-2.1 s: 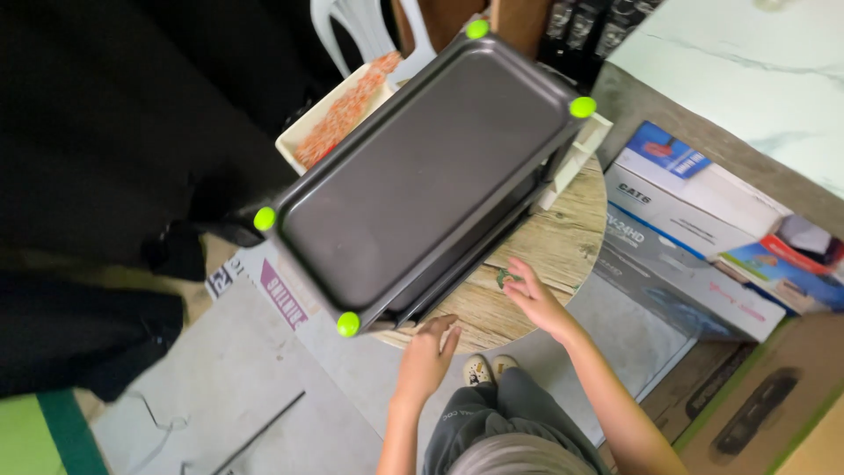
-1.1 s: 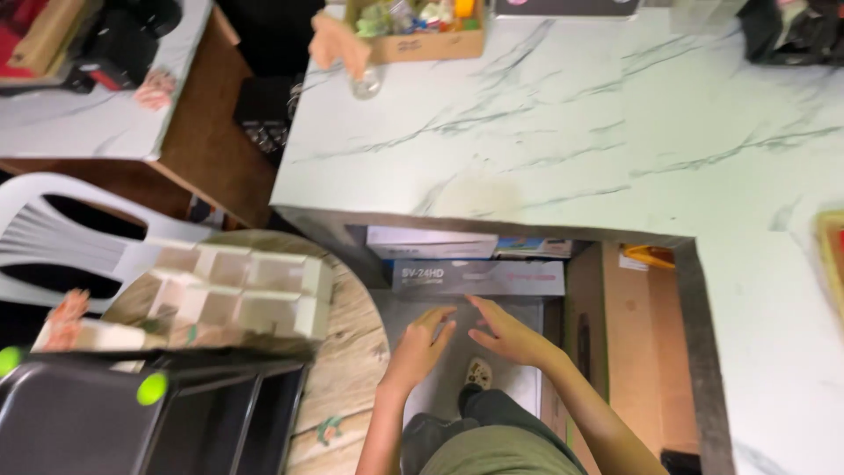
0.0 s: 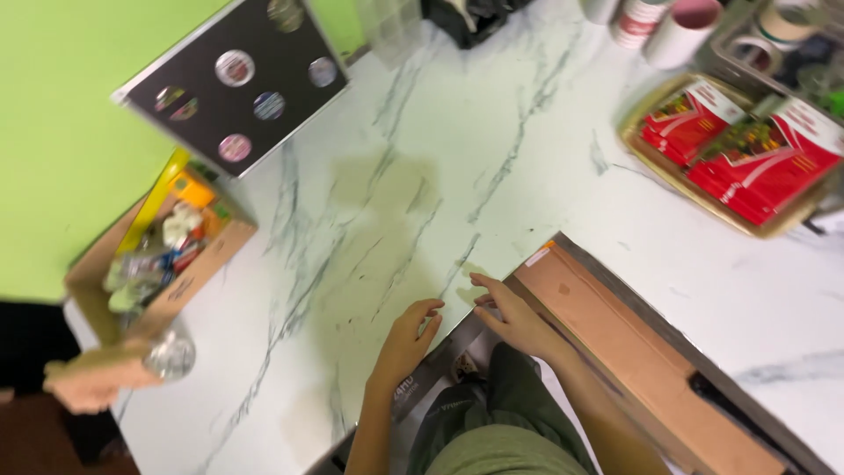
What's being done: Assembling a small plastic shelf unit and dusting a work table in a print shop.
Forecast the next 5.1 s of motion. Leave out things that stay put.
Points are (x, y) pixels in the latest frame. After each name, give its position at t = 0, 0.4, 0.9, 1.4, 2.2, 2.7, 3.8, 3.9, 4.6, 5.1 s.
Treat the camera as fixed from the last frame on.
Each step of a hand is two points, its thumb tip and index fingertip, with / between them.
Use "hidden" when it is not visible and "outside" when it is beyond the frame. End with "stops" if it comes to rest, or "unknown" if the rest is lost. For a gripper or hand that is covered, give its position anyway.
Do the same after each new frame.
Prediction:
gold tray with red photo paper packs: (736, 149) (736, 149) (736, 149) (715, 159) (697, 170) (674, 166) (658, 147) (658, 147) hidden hidden
left hand: (439, 319)/(441, 305) (481, 268)/(489, 262) (613, 177)/(617, 161) (635, 133)/(632, 119) (608, 169)/(596, 167) (573, 179)/(562, 171) (449, 251)/(448, 240) (434, 261)/(431, 251) outside outside
right hand: (476, 313)/(472, 276) (534, 276)/(542, 250) (759, 250)/(792, 236) (792, 230)/(807, 224) (783, 231)/(792, 242) (763, 224)/(776, 221) (465, 257)/(448, 233) (449, 268)/(429, 244) outside outside

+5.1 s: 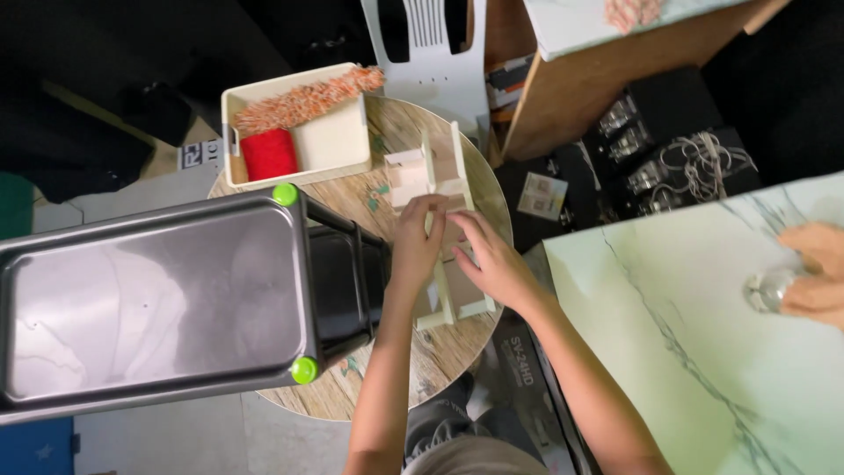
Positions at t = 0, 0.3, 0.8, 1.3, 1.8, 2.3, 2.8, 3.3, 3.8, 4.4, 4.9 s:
red cloth: (269, 154) (269, 154) (269, 154) (269, 154) (269, 154) (269, 154) (269, 154) (269, 154) (294, 158) (112, 124) outside
left hand: (441, 212)/(443, 203) (436, 237)/(436, 220) (415, 381)/(411, 357) outside/(253, 460) outside (97, 371)/(101, 352) (218, 270)/(227, 259) (302, 206)/(311, 192) (322, 181)/(329, 168) (224, 179)/(247, 173) (173, 290)/(207, 292)
right hand: (454, 252)/(449, 216) (441, 261)/(432, 226) (429, 381)/(417, 348) outside/(265, 467) outside/(127, 461) (124, 358)/(109, 328) (232, 281)/(232, 252) (280, 221)/(292, 204) (284, 201)/(299, 191) (225, 196)/(243, 186) (188, 301)/(206, 296)

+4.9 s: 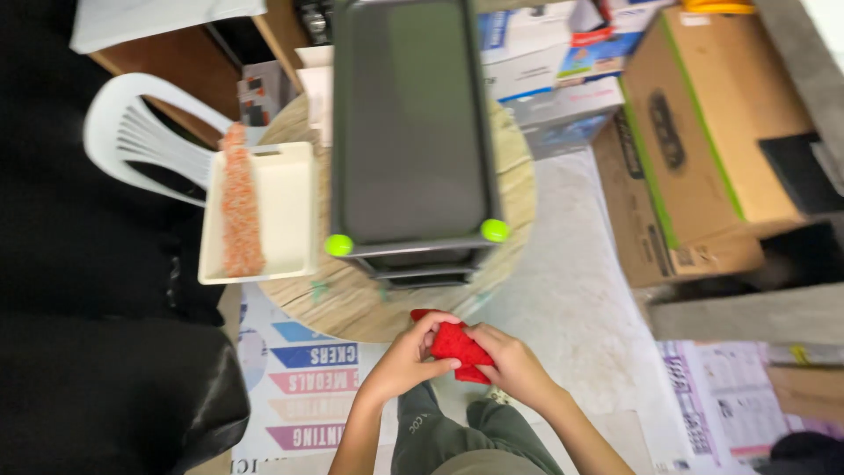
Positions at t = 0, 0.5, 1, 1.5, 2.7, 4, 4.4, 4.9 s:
red cloth: (459, 346) outside outside outside outside hidden hidden hidden
left hand: (457, 367)/(459, 323) (630, 286)/(640, 269) (727, 182)/(745, 167) outside outside (458, 43)/(444, 43) (319, 119)/(312, 123) (279, 206)/(277, 214)
right hand: (473, 365)/(465, 336) (676, 314)/(689, 272) (763, 214)/(788, 174) outside outside (497, 39)/(476, 33) (346, 104)/(335, 104) (280, 191)/(269, 197)

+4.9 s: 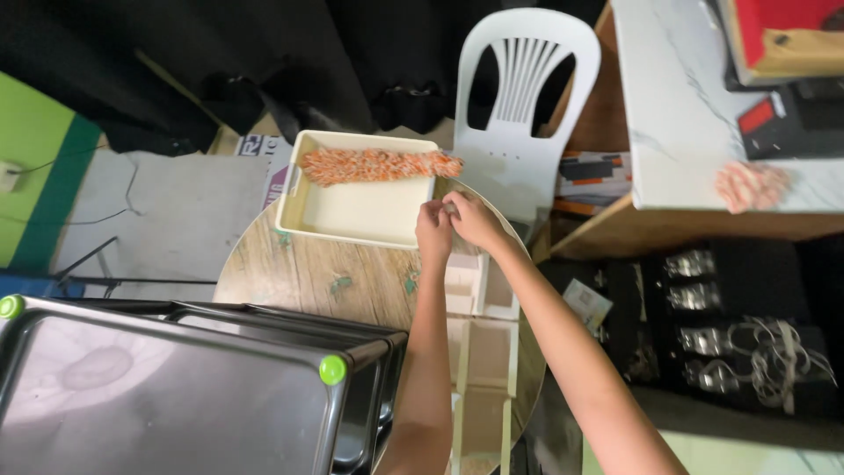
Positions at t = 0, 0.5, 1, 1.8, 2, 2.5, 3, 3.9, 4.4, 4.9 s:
orange fluffy duster: (378, 165) (373, 151) (384, 186) (484, 193) (589, 286) outside outside outside stops
cream plastic bin: (360, 191) (363, 180) (375, 207) (386, 205) (386, 205) (386, 205) (386, 205) (386, 205) (386, 205) hidden
left hand: (442, 208)/(438, 203) (435, 217)/(421, 200) (444, 229)/(433, 230) (507, 252)/(493, 235) (582, 348)/(563, 318) outside outside outside outside outside
right hand: (451, 215)/(447, 201) (439, 184)/(436, 158) (436, 198)/(442, 187) (527, 296)/(549, 276) (592, 399)/(609, 395) outside outside outside outside outside

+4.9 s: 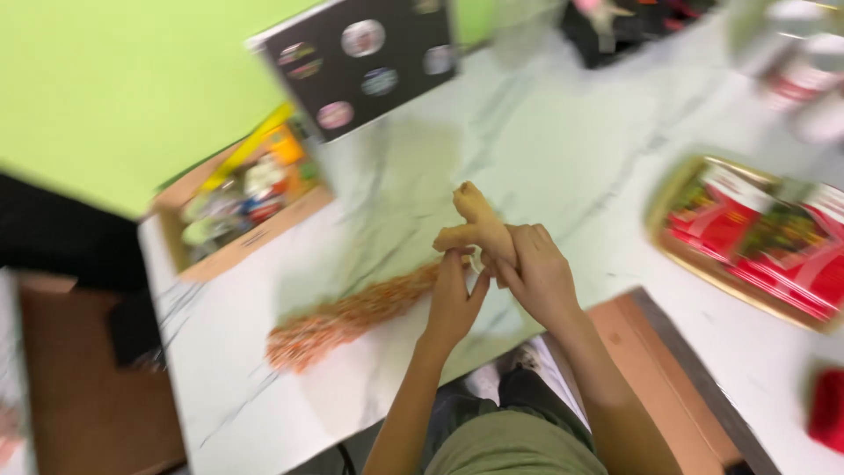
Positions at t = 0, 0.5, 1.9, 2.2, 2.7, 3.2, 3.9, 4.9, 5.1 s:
clear glass bottle topped with peach cloth: (481, 237) (709, 296) (843, 328) stops
cardboard box of craft supplies: (244, 198) (244, 198) (244, 198) (244, 198) (308, 208) (304, 227) (354, 237) (597, 109) (621, 103)
left hand: (489, 272)/(469, 242) (722, 337)/(729, 290) (493, 258)/(486, 239) (361, 268)/(342, 256) (320, 274)/(296, 255) (310, 286)/(302, 280) (311, 303)/(300, 308) (537, 167)/(527, 165) (524, 182)/(517, 172)
right hand: (498, 259)/(502, 237) (779, 321)/(812, 303) (510, 278)/(501, 248) (419, 253)/(404, 230) (379, 222)/(376, 212) (379, 212)/(377, 202) (438, 220)/(425, 213) (604, 178)/(603, 164) (537, 230)/(530, 220)

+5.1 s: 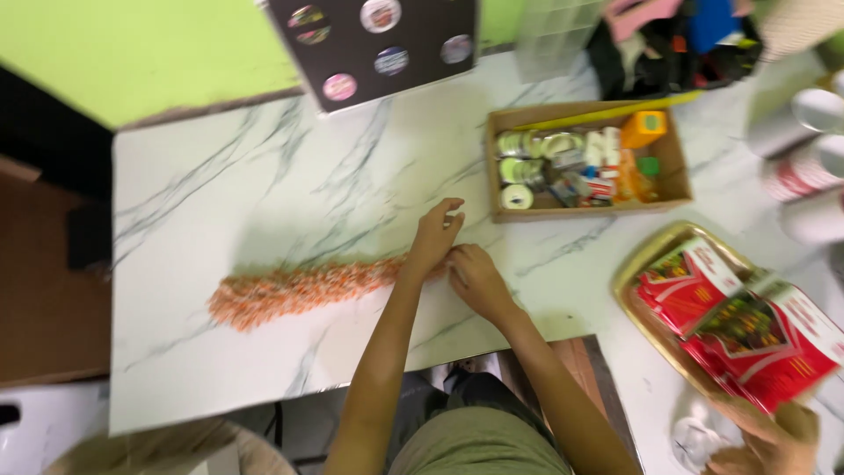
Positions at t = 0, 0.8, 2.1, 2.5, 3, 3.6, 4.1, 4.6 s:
orange fluffy duster: (323, 285) (305, 176) (385, 124) (353, 156) (387, 143) (294, 138) (299, 126) (346, 116)
black display board with round badges: (380, 37) (380, 37) (258, 21) (219, 65) (300, 44) outside outside (443, 6)
left hand: (461, 217)/(459, 203) (296, 213)/(296, 204) (187, 92)/(183, 91) (156, 159)/(153, 156) (215, 118)/(214, 114) (304, 36)/(301, 31) (328, 35)/(327, 28) (288, 81)/(282, 67)
right hand: (453, 273)/(447, 262) (379, 224)/(388, 218) (448, 190)/(456, 177) (401, 215)/(403, 200) (413, 195)/(417, 175) (377, 199)/(365, 180) (366, 200)/(365, 178) (383, 206)/(386, 178)

